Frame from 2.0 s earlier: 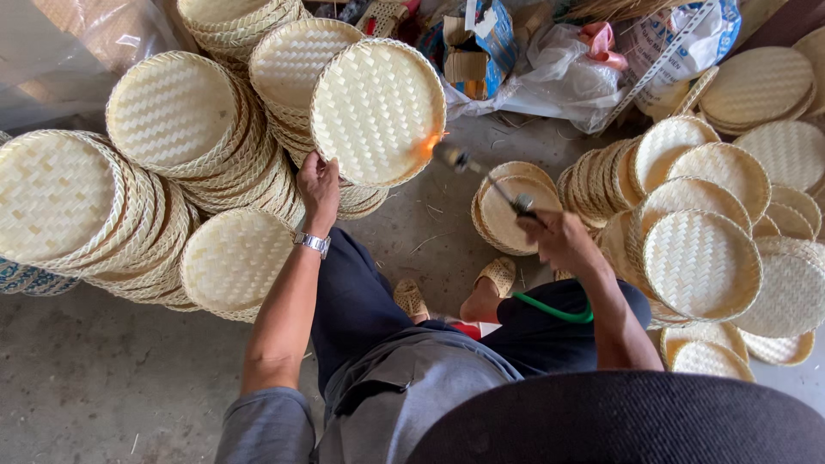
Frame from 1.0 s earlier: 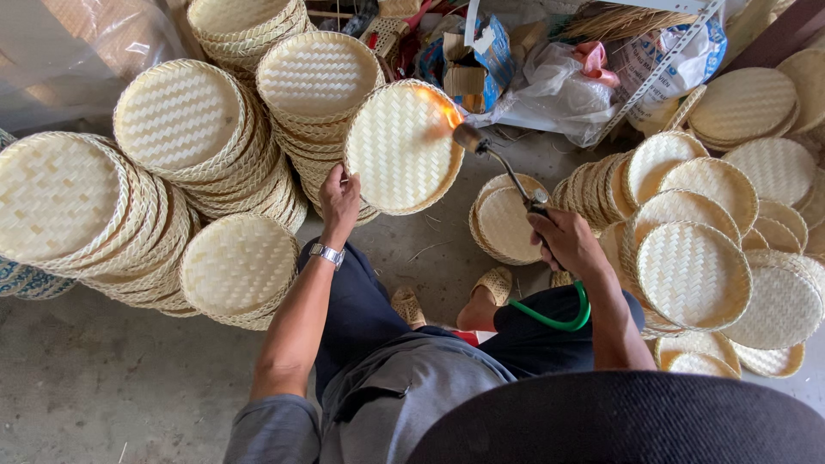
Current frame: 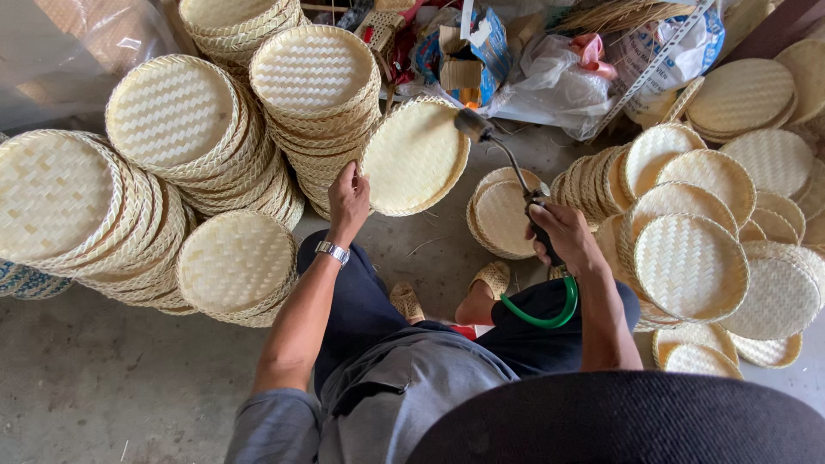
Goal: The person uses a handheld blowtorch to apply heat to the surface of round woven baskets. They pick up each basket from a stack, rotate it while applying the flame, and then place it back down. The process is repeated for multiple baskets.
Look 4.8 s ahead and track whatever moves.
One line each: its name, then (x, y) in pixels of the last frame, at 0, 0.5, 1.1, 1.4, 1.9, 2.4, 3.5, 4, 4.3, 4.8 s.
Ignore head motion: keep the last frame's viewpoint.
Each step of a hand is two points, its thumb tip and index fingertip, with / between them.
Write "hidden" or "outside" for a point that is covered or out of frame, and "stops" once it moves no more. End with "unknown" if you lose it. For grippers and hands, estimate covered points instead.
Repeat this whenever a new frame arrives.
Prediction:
handheld blowtorch with green hose: (522, 180) (489, 187) (475, 217) (510, 190) (509, 189) (534, 198) (514, 200) (476, 210) (464, 218) (467, 226)
round woven bamboo basket: (414, 156) (432, 162) (407, 121) (395, 125) (432, 194) (426, 255) (415, 169) (415, 160) (416, 150) (375, 105)
left hand: (367, 176)/(365, 174) (388, 186)/(388, 185) (373, 176)/(372, 175) (362, 178)/(359, 175) (402, 217)/(399, 193) (432, 256)/(424, 251) (366, 169)/(373, 176) (362, 174)/(367, 175) (366, 172)/(372, 169) (317, 150)/(322, 143)
right hand: (535, 208)/(530, 224) (505, 218)/(503, 240) (496, 246)/(498, 269) (519, 220)/(516, 244) (520, 225)/(516, 245) (542, 239)/(536, 254) (524, 234)/(520, 254) (499, 244)/(499, 266) (487, 250)/(491, 270) (491, 257)/(495, 279)

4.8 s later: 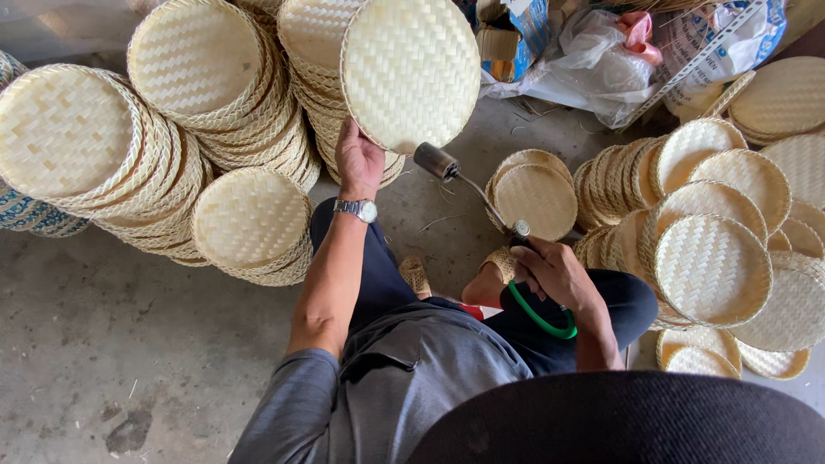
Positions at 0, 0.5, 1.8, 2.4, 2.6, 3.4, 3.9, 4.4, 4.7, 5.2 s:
handheld blowtorch with green hose: (495, 210) (524, 193) (547, 194) (555, 187) (552, 186) (522, 209) (568, 178) (551, 176) (582, 152) (603, 126)
round woven bamboo basket: (410, 72) (390, 69) (405, 116) (412, 142) (424, 145) (437, 110) (245, 129) (242, 208) (256, 207) (256, 207)
left hand: (345, 115)/(351, 108) (319, 117)/(329, 105) (329, 111)/(341, 106) (362, 122)/(366, 134) (388, 137)/(394, 138) (386, 119)/(392, 106) (235, 199)/(227, 181) (274, 256)/(279, 242) (302, 238)/(286, 216) (478, 213)/(477, 198)
right hand: (516, 245)/(518, 268) (543, 230)/(539, 255) (568, 226)/(563, 247) (574, 216)/(570, 244) (573, 216)/(570, 239) (550, 237)/(553, 260) (574, 214)/(567, 226) (559, 213)/(556, 233) (584, 189)/(578, 209) (603, 159)/(593, 171)

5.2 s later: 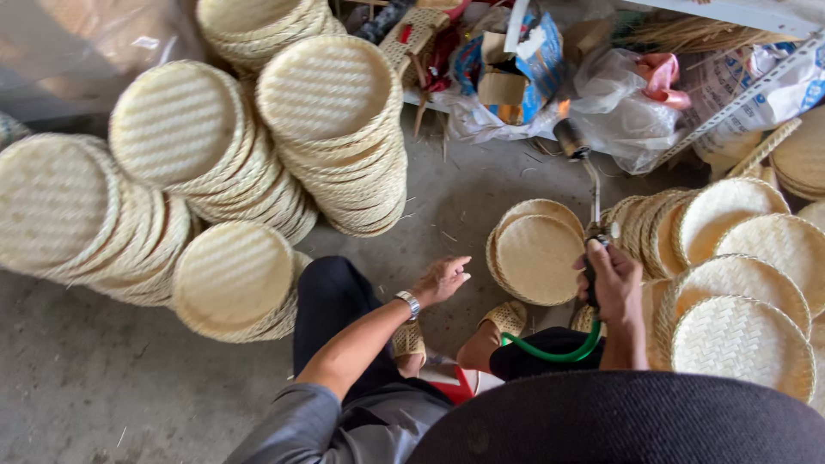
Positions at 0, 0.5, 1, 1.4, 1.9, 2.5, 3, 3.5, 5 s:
handheld blowtorch with green hose: (596, 209) (569, 203) (566, 207) (562, 221) (577, 228) (526, 259) (541, 265) (553, 252) (565, 252)
round woven bamboo basket: (539, 259) (531, 251) (506, 283) (456, 265) (453, 150) (419, 96) (418, 108) (418, 128) (429, 177)
left hand: (466, 277)/(466, 259) (506, 256)/(482, 245) (467, 269)/(465, 263) (423, 283)/(422, 277) (416, 202)/(411, 198) (389, 166)/(381, 161) (379, 172)/(374, 167) (369, 178)/(366, 172) (376, 191)/(374, 182)
right hand: (595, 245)/(584, 256) (571, 240)/(564, 260) (562, 249)/(560, 266) (564, 261)/(557, 276) (579, 273)/(575, 288) (543, 306)/(546, 321) (555, 301)/(554, 317) (566, 293)/(571, 318) (578, 284)/(575, 303)

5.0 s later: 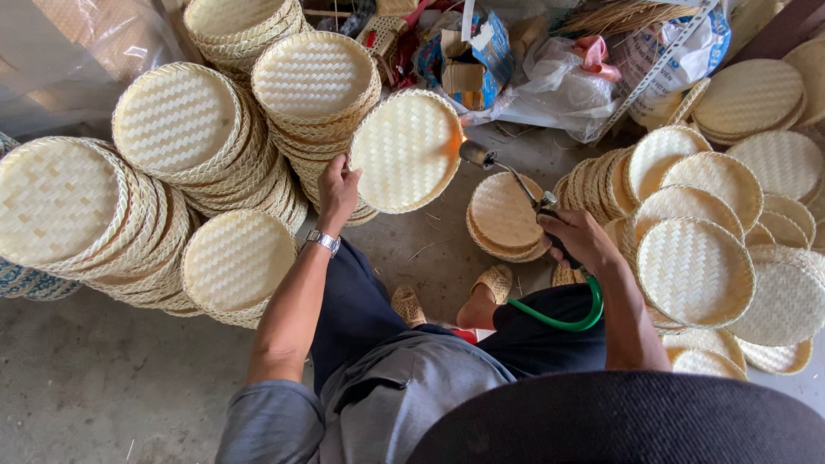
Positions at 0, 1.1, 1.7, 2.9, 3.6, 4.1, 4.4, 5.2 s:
handheld blowtorch with green hose: (527, 192) (484, 188) (497, 230) (546, 176) (544, 181) (518, 194) (491, 210) (494, 201)
round woven bamboo basket: (405, 151) (432, 177) (401, 140) (467, 212) (458, 247) (405, 95) (373, 83) (373, 109)
left hand: (360, 170)/(357, 162) (393, 192)/(388, 183) (371, 184)/(366, 177) (421, 245)/(402, 229) (410, 230)/(415, 224) (391, 158)/(380, 154) (375, 152)/(360, 140) (346, 169)/(327, 155)
right hand: (541, 216)/(542, 234) (499, 218)/(504, 240) (512, 259)/(518, 281) (517, 223)/(528, 230) (538, 219)/(539, 230) (526, 239)/(526, 253) (506, 251)/(507, 256) (509, 237)/(511, 240)

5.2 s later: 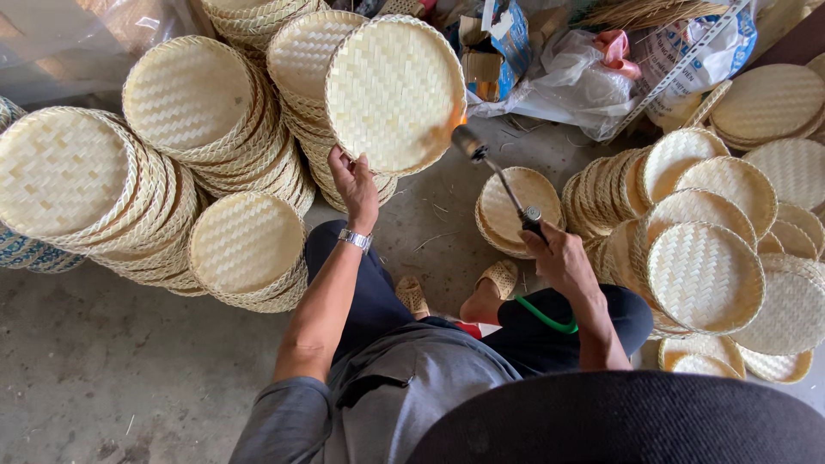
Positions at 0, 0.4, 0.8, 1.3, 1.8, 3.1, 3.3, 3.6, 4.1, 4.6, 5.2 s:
handheld blowtorch with green hose: (513, 198) (511, 203) (525, 178) (529, 178) (510, 202) (521, 212) (543, 199) (516, 202) (524, 179) (526, 185) (515, 213)
round woven bamboo basket: (394, 95) (390, 99) (396, 112) (407, 134) (429, 147) (436, 174) (433, 163) (424, 134) (422, 131) (423, 136) (393, 72)
left hand: (362, 156)/(344, 141) (349, 155)/(332, 138) (352, 160)/(337, 143) (359, 166)/(345, 146) (380, 172)/(375, 143) (422, 157)/(427, 163) (411, 152)/(416, 161) (385, 143)/(390, 137) (371, 132)/(379, 132) (364, 142)/(372, 144) (325, 109)/(329, 102)
right hand: (526, 236)/(527, 239) (530, 235)/(530, 245) (540, 213)/(542, 233) (544, 210)/(545, 232) (530, 234)/(530, 248) (543, 251)/(544, 272) (552, 237)/(551, 259) (533, 246)/(532, 268) (547, 219)/(548, 241) (544, 223)/(539, 246) (541, 247)/(542, 268)

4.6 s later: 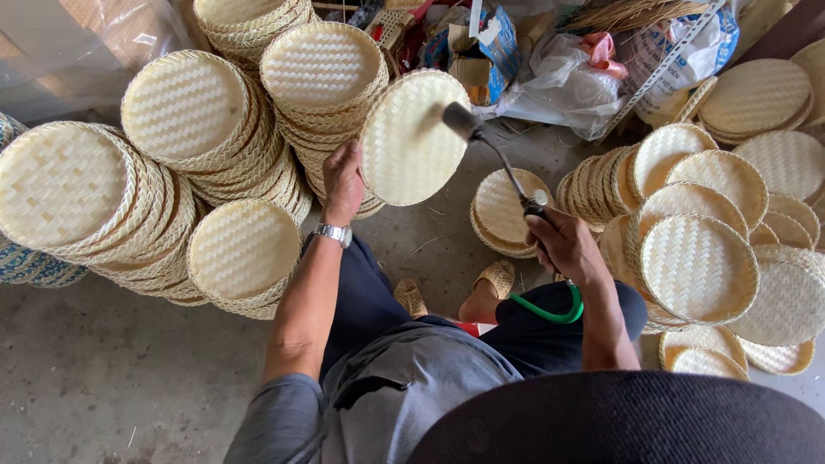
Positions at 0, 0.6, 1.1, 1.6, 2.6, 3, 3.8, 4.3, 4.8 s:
handheld blowtorch with green hose: (514, 182) (506, 209) (528, 192) (532, 191) (504, 187) (529, 185) (526, 171) (538, 170) (566, 152)
round woven bamboo basket: (414, 138) (383, 78) (384, 94) (378, 118) (431, 123) (380, 99) (233, 232) (236, 246) (236, 246)
left hand: (357, 146)/(365, 148) (319, 115)/(322, 108) (308, 122)/(313, 118) (301, 125)/(307, 121) (376, 129)/(384, 117) (313, 121)/(316, 110) (268, 272)/(274, 262) (287, 264)/(269, 239) (466, 254)/(463, 239)
right hand: (533, 218)/(530, 240) (531, 241)/(534, 263) (548, 229)/(549, 252) (557, 221)/(558, 246) (535, 217)/(539, 239) (553, 220)/(551, 242) (541, 213)/(540, 224) (547, 207)/(543, 218) (560, 187)/(556, 201)

